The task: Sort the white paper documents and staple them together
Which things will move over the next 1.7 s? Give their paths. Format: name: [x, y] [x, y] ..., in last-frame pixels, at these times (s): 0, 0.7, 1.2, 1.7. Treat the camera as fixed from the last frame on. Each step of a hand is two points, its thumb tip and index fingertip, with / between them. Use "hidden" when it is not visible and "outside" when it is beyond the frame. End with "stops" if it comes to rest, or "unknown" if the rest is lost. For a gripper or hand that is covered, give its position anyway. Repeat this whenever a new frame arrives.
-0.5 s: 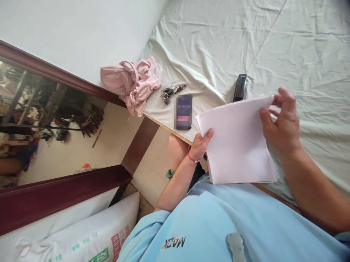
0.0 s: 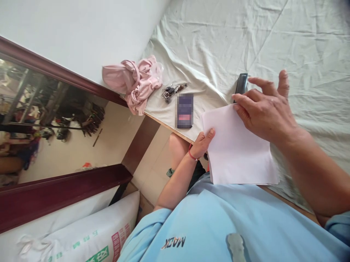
right hand: [238, 105]/[231, 106] [215, 112]/[214, 114] [216, 113]/[221, 119] [244, 63]/[241, 56]

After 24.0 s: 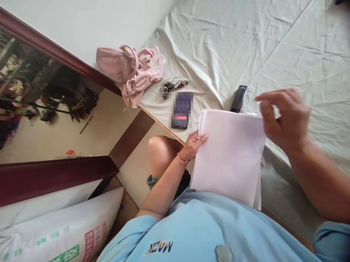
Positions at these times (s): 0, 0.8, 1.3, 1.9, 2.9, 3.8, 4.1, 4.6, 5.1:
left hand: [208, 135]/[212, 134] [209, 129]/[209, 131] [209, 128]/[210, 131] [215, 133]/[209, 126] [208, 128]/[209, 123] [216, 137]/[210, 131] [217, 137]/[211, 131] stops
right hand: [259, 106]/[252, 104] [238, 120]/[233, 116] [236, 122]/[234, 122] [237, 121]/[234, 121] [236, 122]/[231, 121] [236, 123]/[232, 121] [237, 124]/[233, 123] [235, 125]/[231, 123] [235, 124]/[235, 117]

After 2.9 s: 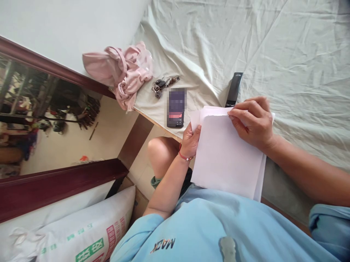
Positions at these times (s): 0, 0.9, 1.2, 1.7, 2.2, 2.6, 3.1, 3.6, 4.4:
left hand: [202, 125]/[204, 118] [211, 133]/[206, 127] [212, 134]/[207, 127] [213, 135]/[207, 127] [214, 136]/[208, 129] [205, 130]/[206, 130] [206, 130]/[206, 131] [207, 133]/[208, 134] [208, 133]/[209, 136]
right hand: [232, 115]/[227, 114] [232, 116]/[228, 115] [232, 117]/[228, 117] [231, 118]/[227, 117] [230, 117]/[230, 110] [233, 114]/[232, 113] [235, 113]/[234, 112] [237, 112]/[235, 111] [238, 111]/[235, 110]

